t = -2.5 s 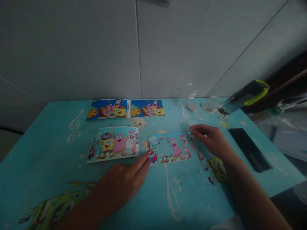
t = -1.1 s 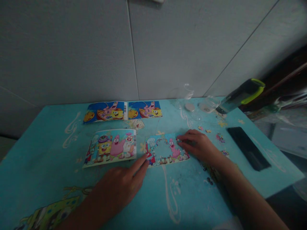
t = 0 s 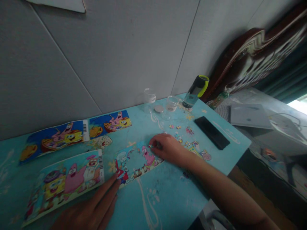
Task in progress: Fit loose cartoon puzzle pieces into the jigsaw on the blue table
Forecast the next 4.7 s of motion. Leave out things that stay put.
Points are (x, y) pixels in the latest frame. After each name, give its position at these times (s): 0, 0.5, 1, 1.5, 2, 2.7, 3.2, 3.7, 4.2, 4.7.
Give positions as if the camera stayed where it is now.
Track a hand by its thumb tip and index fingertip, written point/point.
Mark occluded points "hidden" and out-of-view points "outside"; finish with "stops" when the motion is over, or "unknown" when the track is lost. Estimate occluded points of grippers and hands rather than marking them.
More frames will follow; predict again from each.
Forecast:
pink and white puzzle piece: (150, 146) (159, 135) (165, 134) stops
purple hat puzzle piece: hidden hidden hidden hidden (189, 130) (154, 146) (133, 153) stops
left hand: (105, 203)/(122, 188) (107, 202)/(123, 185) (109, 202)/(121, 184) (106, 204)/(120, 185) (109, 200)/(121, 182) (109, 198)/(123, 181) (113, 197)/(122, 181) stops
right hand: (154, 149)/(150, 147) (162, 136)/(160, 137) (177, 124)/(176, 124) (184, 126)/(183, 126) (192, 133)/(195, 132) (158, 145)/(158, 145) (137, 151)/(136, 151) (135, 152)/(135, 152) (137, 152)/(133, 151) (137, 158)/(131, 155)

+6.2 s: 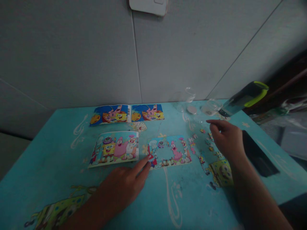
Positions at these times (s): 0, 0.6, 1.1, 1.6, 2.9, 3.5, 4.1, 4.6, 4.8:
blue and purple puzzle piece: hidden hidden hidden hidden hidden (222, 155) (170, 145) (165, 144) (166, 144)
right hand: (212, 126)/(207, 123) (215, 125)/(210, 121) (227, 121)/(224, 116) (216, 131)/(215, 128) (242, 122)/(236, 121) (228, 159)/(224, 156) (174, 144)/(173, 145) (166, 143)/(166, 143) (169, 144)/(167, 144)

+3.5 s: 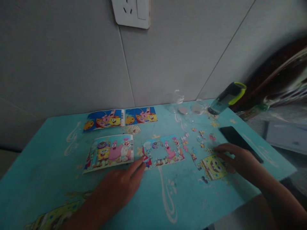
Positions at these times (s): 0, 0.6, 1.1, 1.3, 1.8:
blue and purple puzzle piece: (213, 150) (163, 145) (159, 144) stops
right hand: (218, 154)/(215, 151) (167, 143)/(166, 144) (159, 144)/(160, 143) (163, 144)/(160, 144) (162, 148)/(158, 147)

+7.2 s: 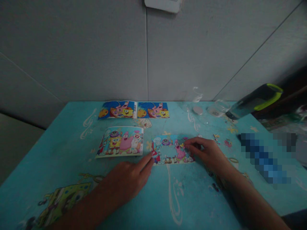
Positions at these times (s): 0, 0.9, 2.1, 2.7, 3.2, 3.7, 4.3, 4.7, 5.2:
pink and white puzzle piece: hidden hidden (199, 135) (199, 137) (199, 138) (182, 141) stops
left hand: (144, 171)/(153, 162) (138, 169)/(150, 165) (144, 170)/(152, 162) stops
right hand: (188, 147)/(185, 147) (196, 139)/(191, 137) (202, 138)/(199, 136) (201, 139)/(201, 136) (202, 139)/(202, 138) (187, 142)/(184, 142) stops

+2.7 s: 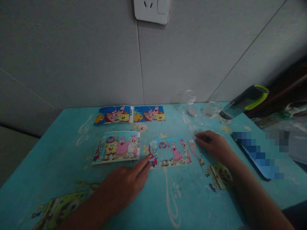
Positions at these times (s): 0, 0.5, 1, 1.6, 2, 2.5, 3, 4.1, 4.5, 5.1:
pink and white puzzle piece: (195, 137) (195, 138) (178, 142) stops
right hand: (197, 139)/(196, 137) (197, 139)/(197, 138) (182, 143)/(180, 144) (182, 144)/(179, 144) (182, 144)/(178, 144) (183, 144)/(180, 144) (182, 144)/(179, 145) (182, 144)/(179, 144) (183, 145)/(178, 145) (181, 145)/(177, 142)

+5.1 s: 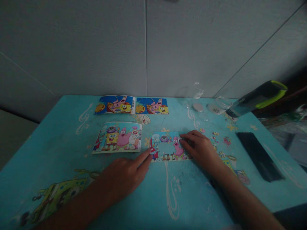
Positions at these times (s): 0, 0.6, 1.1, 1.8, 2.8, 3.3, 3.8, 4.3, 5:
pink and white puzzle piece: (180, 139) (186, 138) (184, 138) (185, 140) (182, 143) (181, 144) (182, 144) (187, 140) (187, 140)
right hand: (184, 141)/(179, 137) (189, 138)/(189, 139) (190, 144)/(185, 141) (190, 144)/(184, 142) (185, 143)/(181, 144) (185, 143)/(179, 144) (187, 143)/(180, 144) (203, 133)/(197, 129) (206, 136)/(202, 133)

